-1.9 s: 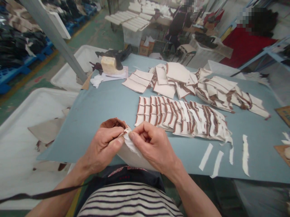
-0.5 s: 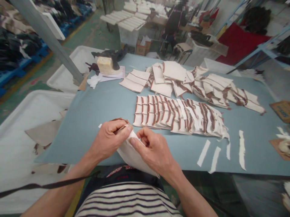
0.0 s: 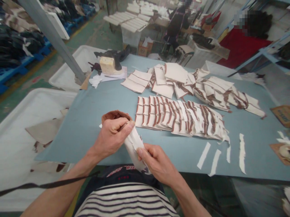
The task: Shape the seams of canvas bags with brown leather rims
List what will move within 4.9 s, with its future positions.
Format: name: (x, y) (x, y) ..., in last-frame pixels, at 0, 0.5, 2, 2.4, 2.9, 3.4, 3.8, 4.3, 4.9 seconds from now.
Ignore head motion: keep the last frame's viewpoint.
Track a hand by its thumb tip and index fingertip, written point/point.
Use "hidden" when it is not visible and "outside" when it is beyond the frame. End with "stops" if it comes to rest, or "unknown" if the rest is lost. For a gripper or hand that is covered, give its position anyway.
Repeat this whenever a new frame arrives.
canvas bag with brown leather rim: (127, 140) (127, 142) (126, 162) (125, 163) (130, 162) (125, 165) (125, 164) (127, 163) (133, 177)
white fabric strip: (136, 146) (136, 150) (138, 171) (137, 172) (134, 178) (134, 179) (134, 181) (132, 184) outside
left hand: (132, 121)/(123, 136) (133, 125)/(121, 139) (131, 132)/(128, 144) (127, 133)/(132, 138) (119, 141)/(135, 141) (121, 144)/(128, 142) (123, 145)/(116, 153) (130, 145)/(113, 157) (137, 185)/(106, 202)
right hand: (136, 147)/(142, 162) (161, 151)/(161, 158) (142, 138)/(144, 145) (137, 141)/(147, 143) (136, 140)/(143, 148) (140, 148)/(133, 155) (140, 147)/(129, 154) (139, 149)/(130, 154) (119, 207)/(147, 184)

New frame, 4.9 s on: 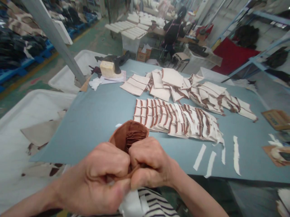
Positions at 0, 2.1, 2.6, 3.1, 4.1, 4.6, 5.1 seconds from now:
canvas bag with brown leather rim: (138, 111) (138, 111) (140, 110) (138, 108) (126, 127) (126, 138) (132, 155)
right hand: (116, 186)/(141, 174) (139, 137)/(138, 143) (145, 133)/(145, 136) (147, 127)/(146, 129) (139, 133)/(135, 135) (139, 135)/(135, 141) (129, 148)/(135, 149)

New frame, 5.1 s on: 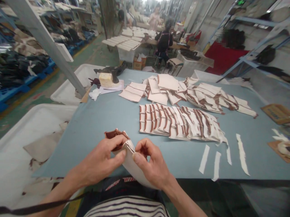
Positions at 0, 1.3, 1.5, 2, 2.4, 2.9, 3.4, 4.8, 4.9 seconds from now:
canvas bag with brown leather rim: (131, 160) (142, 183) (143, 182) (147, 193) (147, 190) (142, 187) (140, 188) (147, 188) (147, 186)
left hand: (125, 150)/(125, 157) (132, 160)/(131, 172) (135, 163)/(135, 175) (142, 170)/(139, 184) (141, 168)/(141, 181) (136, 167)/(137, 177) (134, 164)/(136, 176) (136, 161)/(133, 173) (137, 161)/(132, 173)
right hand: (130, 155)/(136, 155) (133, 160)/(140, 164) (136, 163)/(140, 166) (141, 168)/(145, 177) (143, 166)/(145, 173) (143, 164)/(145, 172) (139, 166)/(140, 166) (129, 165)/(138, 158) (130, 163)/(138, 158)

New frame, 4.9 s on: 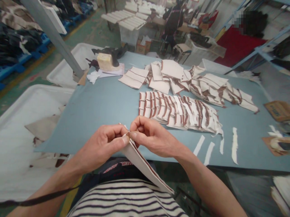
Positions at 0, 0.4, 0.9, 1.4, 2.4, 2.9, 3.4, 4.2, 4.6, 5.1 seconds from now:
canvas bag with brown leather rim: (138, 158) (135, 149) (128, 149) (115, 146) (112, 128) (116, 130) (116, 129) (120, 140) (121, 144) (123, 147)
pink thread snips: hidden hidden hidden (138, 134) (129, 129) (131, 127) (129, 127) (124, 128) (126, 131) (125, 127)
left hand: (131, 138)/(126, 149) (130, 135)/(127, 147) (122, 132)/(120, 145) (107, 131)/(102, 143) (110, 129)/(109, 134) (113, 125)/(111, 132) (115, 123)/(110, 131) (114, 126)/(108, 138) (117, 128)/(112, 139) (119, 129)/(116, 136)
right hand: (124, 139)/(132, 136) (129, 138)/(131, 135) (133, 129)/(130, 132) (138, 136)/(142, 135) (124, 130)/(125, 135) (127, 126)/(126, 130) (127, 122)/(127, 129) (126, 125)/(121, 132) (123, 129)/(121, 134) (121, 127)/(121, 131)

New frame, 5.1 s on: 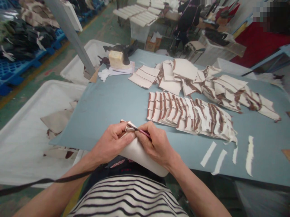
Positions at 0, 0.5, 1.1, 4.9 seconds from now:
canvas bag with brown leather rim: (140, 153) (150, 154) (149, 144) hidden
pink thread snips: (140, 131) (165, 115) (157, 133) (157, 133)
left hand: (136, 133)/(132, 140) (147, 138)/(143, 146) (140, 132)/(140, 140) unknown
right hand: (137, 132)/(137, 135) (164, 116)/(160, 123) (156, 124)/(155, 123) (186, 98)/(188, 96)

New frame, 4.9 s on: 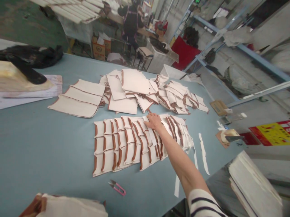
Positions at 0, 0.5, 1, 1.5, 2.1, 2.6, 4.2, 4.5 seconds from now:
white fabric strip: (151, 132) (151, 130) (116, 153) hidden hidden hidden hidden hidden
right hand: (145, 121)/(147, 117) (143, 118)/(145, 114) (109, 164)/(115, 162) unknown

